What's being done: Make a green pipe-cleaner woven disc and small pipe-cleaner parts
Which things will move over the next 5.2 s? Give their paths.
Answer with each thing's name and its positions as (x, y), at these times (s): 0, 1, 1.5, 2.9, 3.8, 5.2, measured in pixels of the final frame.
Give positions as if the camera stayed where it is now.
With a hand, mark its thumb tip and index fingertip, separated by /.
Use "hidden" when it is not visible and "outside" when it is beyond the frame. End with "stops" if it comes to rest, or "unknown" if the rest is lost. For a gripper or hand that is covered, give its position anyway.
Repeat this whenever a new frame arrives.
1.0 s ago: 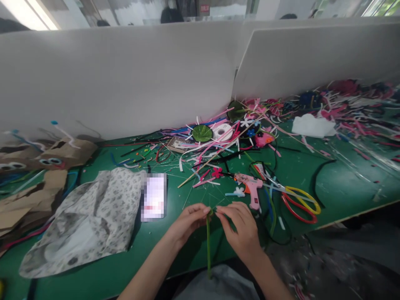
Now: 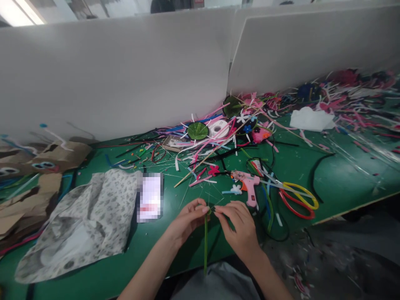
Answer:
green pipe-cleaner weave with thin wire spokes: (207, 219) (190, 216) (189, 219) (196, 242) (211, 232) (203, 188)
pink hot glue gun: (248, 183) (248, 183) (248, 183) (248, 183) (246, 181) (248, 205)
left hand: (209, 208)/(205, 208) (189, 202)/(186, 204) (189, 211)/(187, 211) (198, 241)/(195, 233) (200, 230)/(194, 230) (193, 196)/(189, 199)
right hand: (221, 212)/(216, 211) (199, 218)/(192, 217) (203, 216)/(193, 221) (199, 226)/(201, 233) (239, 185)/(253, 188) (238, 208)/(254, 220)

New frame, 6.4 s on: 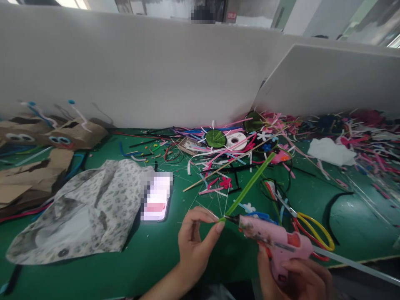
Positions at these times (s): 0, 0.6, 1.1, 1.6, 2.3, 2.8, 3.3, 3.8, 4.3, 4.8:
green pipe-cleaner weave with thin wire spokes: (231, 209) (228, 207) (216, 202) (223, 217) (223, 228) (224, 237) (222, 237) (226, 239) (218, 227) (217, 222)
pink hot glue gun: (278, 242) (277, 222) (277, 211) (265, 209) stops
left hand: (219, 222)/(213, 224) (218, 219)/(211, 220) (208, 207)/(201, 209) (213, 216)/(205, 215) (220, 234)/(212, 224) (223, 237)/(215, 226) (223, 240)/(217, 227) (225, 241)/(216, 229) (223, 241)/(216, 230) (216, 230)/(209, 226)

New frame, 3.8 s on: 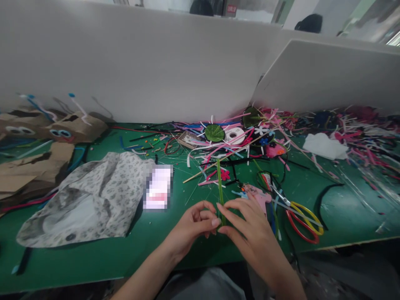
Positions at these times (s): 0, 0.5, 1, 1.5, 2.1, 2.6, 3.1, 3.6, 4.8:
green pipe-cleaner weave with thin wire spokes: (223, 220) (216, 213) (215, 209) (219, 214) stops
pink hot glue gun: (259, 197) (259, 197) (259, 197) (259, 197) (259, 197) (259, 197) (258, 194) (263, 192) (243, 205)
left hand: (222, 221)/(214, 213) (220, 224)/(214, 216) (214, 216)/(208, 213) (211, 226)/(221, 218) (214, 223)/(216, 220) (214, 224)/(215, 221) (216, 224)/(215, 207) stops
right hand: (223, 226)/(215, 207) (218, 229)/(211, 214) (217, 222)/(213, 211) (219, 226)/(215, 210) (226, 219)/(213, 213) (227, 222)/(214, 214) (256, 206)/(265, 211) (257, 200)/(269, 206) (246, 214)/(251, 216)

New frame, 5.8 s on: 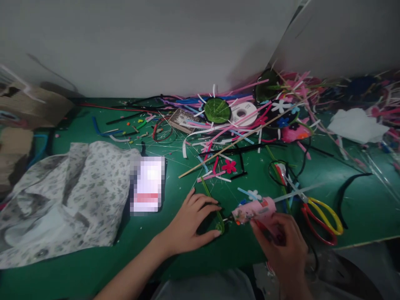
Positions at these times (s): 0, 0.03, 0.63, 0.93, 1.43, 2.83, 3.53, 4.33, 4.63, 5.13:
pink hot glue gun: (259, 212) (260, 211) (262, 204) (262, 204) (262, 204) (262, 204) (262, 204) (251, 209) (246, 215) (244, 215)
left hand: (219, 234)/(222, 211) (219, 234)/(222, 210) (219, 235)/(223, 210) (218, 235)/(222, 210) (219, 234)/(218, 216) (219, 235)/(211, 223) stops
right hand: (254, 221)/(268, 224) (255, 219)/(268, 221) (227, 237)/(223, 235) (225, 233)/(224, 232) (225, 234)/(222, 226) (226, 223)/(222, 220) (296, 233)/(296, 218) (252, 215)/(262, 203) (254, 220)/(257, 212) (253, 221)/(253, 215)

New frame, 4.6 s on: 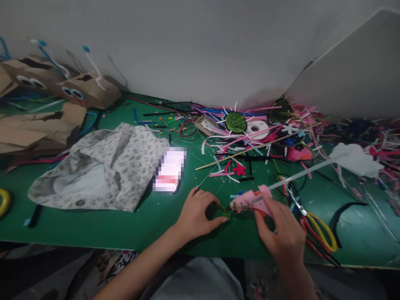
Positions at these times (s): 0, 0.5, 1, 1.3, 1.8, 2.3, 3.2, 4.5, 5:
pink hot glue gun: (254, 202) (253, 201) (256, 202) (251, 203) (251, 203) (251, 203) (260, 206) (268, 197) (268, 197)
left hand: (226, 220)/(219, 206) (226, 221)/(219, 207) (227, 221)/(219, 209) (227, 220)/(219, 208) (227, 220)/(219, 208) (227, 221)/(219, 209) (226, 219)/(218, 213) stops
right hand: (260, 209)/(264, 199) (259, 209)/(261, 201) (262, 210)/(265, 201) (258, 210)/(259, 201) (258, 210)/(258, 201) (257, 210)/(257, 201) (258, 209)/(272, 196) (254, 202)/(253, 205) unknown

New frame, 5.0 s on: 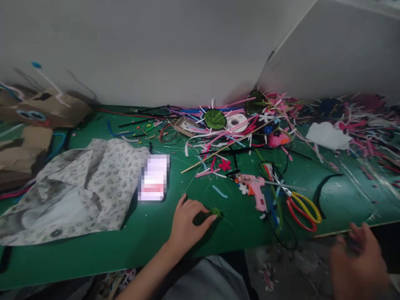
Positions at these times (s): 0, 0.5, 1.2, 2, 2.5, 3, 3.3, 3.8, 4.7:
green pipe-cleaner weave with thin wire spokes: (216, 212) (214, 213) (213, 214) (210, 219) (211, 219) (211, 213) (216, 213) (209, 210) (205, 209)
left hand: (214, 215)/(207, 215) (214, 215)/(207, 217) (209, 220)/(209, 217) (200, 246)/(201, 254) (201, 256)/(199, 265) (198, 214)/(199, 212) (212, 209)/(215, 209) (201, 208)/(203, 206) (196, 204)/(200, 198)

